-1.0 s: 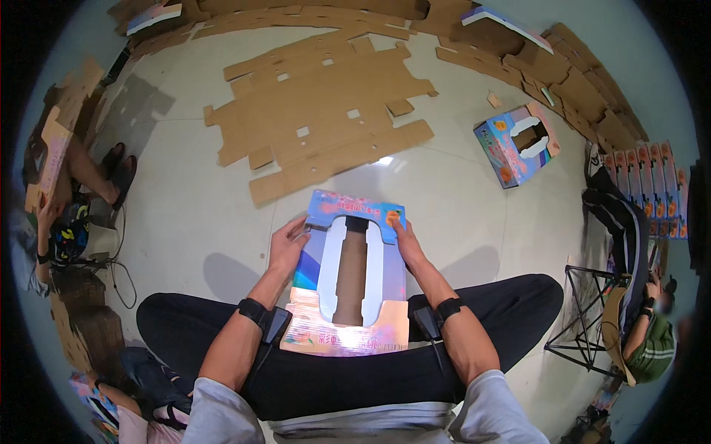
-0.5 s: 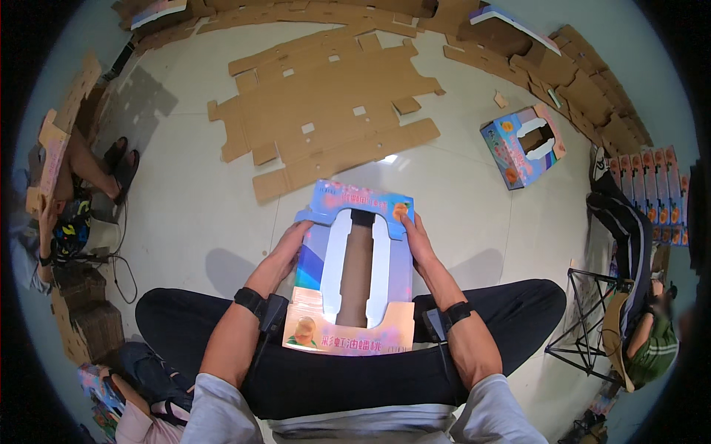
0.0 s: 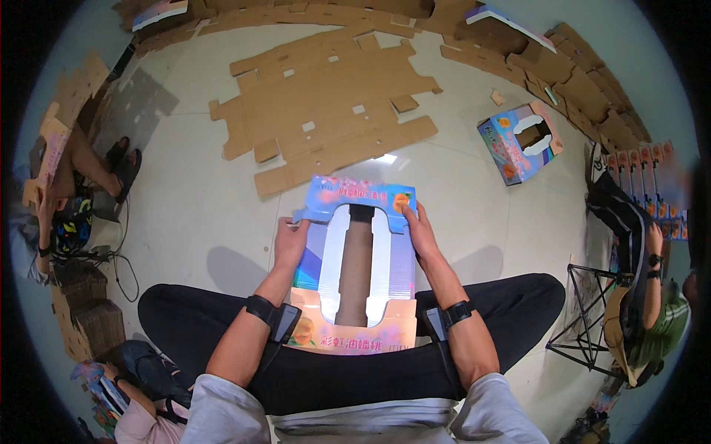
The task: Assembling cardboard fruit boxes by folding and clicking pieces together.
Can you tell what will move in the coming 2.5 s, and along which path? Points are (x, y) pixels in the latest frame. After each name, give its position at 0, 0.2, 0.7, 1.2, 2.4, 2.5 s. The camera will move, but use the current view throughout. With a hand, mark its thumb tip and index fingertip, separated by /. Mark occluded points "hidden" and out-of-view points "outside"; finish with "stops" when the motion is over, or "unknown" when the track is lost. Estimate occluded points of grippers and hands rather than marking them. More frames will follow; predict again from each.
colorful cardboard fruit box: (355, 268) (356, 268) (351, 269) (350, 270) (399, 228) (416, 215)
left hand: (305, 218)/(298, 220) (309, 221)/(298, 223) (312, 224)/(304, 224) (308, 218)/(310, 213) (286, 223)/(290, 224) (283, 223)/(286, 224)
right hand: (403, 207)/(409, 200) (401, 211)/(405, 206) (394, 216)/(395, 214) (393, 218)/(395, 216) (458, 207)/(459, 205) (474, 210)/(473, 210)

